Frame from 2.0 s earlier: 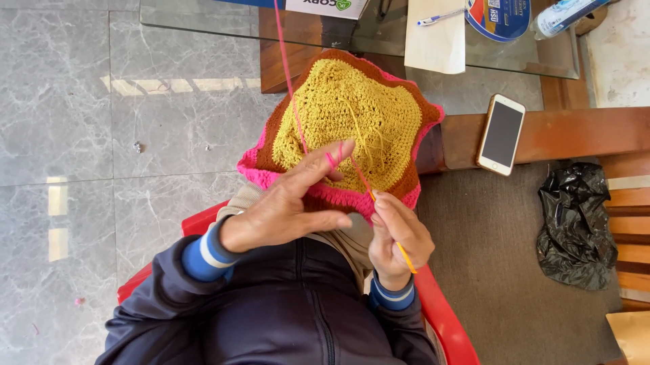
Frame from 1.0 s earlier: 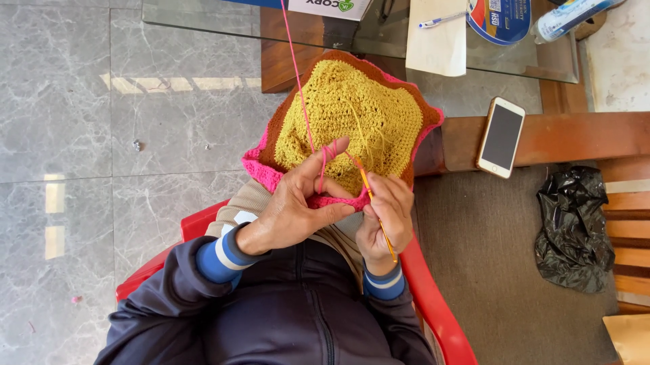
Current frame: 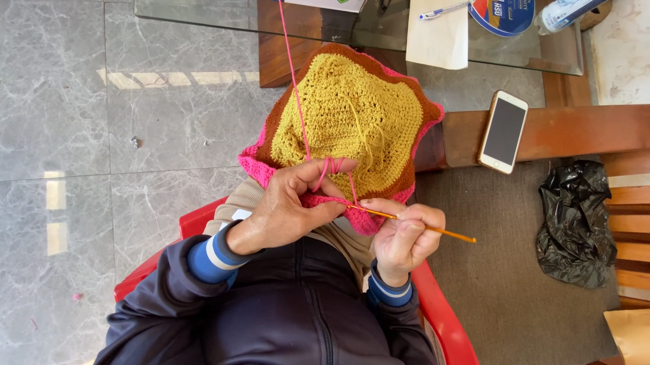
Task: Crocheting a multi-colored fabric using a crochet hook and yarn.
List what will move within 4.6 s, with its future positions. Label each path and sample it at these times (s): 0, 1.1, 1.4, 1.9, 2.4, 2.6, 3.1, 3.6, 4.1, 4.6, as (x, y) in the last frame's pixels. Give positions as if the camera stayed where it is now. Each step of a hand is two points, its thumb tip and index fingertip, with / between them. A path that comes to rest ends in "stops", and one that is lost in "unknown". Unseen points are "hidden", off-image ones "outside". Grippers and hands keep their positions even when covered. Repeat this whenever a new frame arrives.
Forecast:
orange crochet hook: (412, 223) (387, 219) (407, 216) (401, 218) (365, 213) (396, 245) (409, 238) (397, 238) (409, 246) (407, 238)
pink yarn strand: (297, 98) (304, 98) (299, 99) (310, 98) stops
left hand: (343, 210)/(355, 164) (353, 213)/(355, 182) (332, 180)/(342, 174) (352, 251)/(350, 135) (360, 212)/(337, 131) (354, 208)/(342, 131) (358, 212)/(353, 146) (353, 211)/(357, 151) (348, 210)/(360, 167) (341, 209)/(356, 175)
right hand: (426, 227)/(411, 220) (399, 224)/(384, 214) (422, 216)/(403, 215) (413, 220)/(398, 213) (366, 229)/(367, 216) (396, 251)/(395, 233) (418, 249)/(402, 231) (399, 253)/(395, 230) (420, 258)/(412, 244) (422, 249)/(409, 236)

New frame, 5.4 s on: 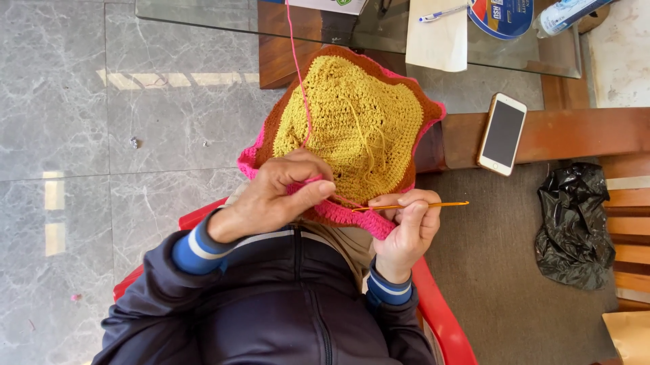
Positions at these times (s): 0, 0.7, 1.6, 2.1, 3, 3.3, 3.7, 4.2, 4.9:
orange crochet hook: (410, 206) (393, 224) (385, 207) (407, 209) (365, 211) (389, 242) (398, 214) (392, 214) (410, 226)
left hand: (329, 186)/(327, 201) (353, 206)/(329, 122) (349, 213)/(346, 143) (342, 208)/(344, 150) (349, 206)/(336, 141) (338, 200)/(336, 143) (345, 202)/(345, 154) (367, 215)/(357, 140) (348, 206)/(355, 171)
right hand: (425, 202)/(407, 204) (381, 215)/(384, 200) (394, 209)/(384, 195) (426, 207)/(408, 205) (362, 226)/(364, 209) (389, 245)/(386, 228) (416, 218)/(398, 210) (402, 214)/(390, 204) (420, 223)/(407, 221)

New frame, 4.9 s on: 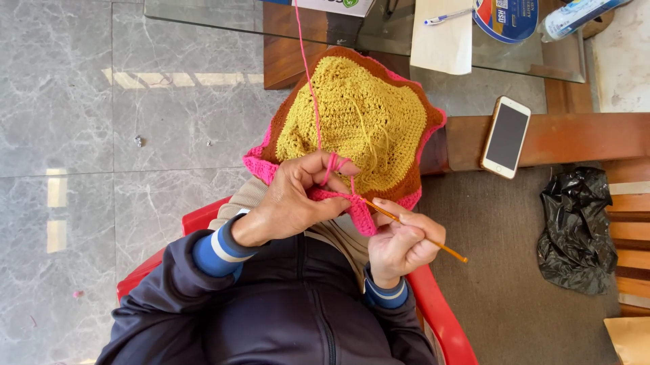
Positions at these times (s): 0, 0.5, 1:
orange crochet hook: (412, 228) (406, 218) (409, 207)
pink yarn strand: (315, 100) (315, 100) (301, 100)
left hand: (351, 208)/(358, 173) (362, 211)/(365, 158) (305, 179)/(329, 179)
right hand: (423, 225)/(410, 223) (425, 223)/(408, 212) (426, 204)/(410, 204)

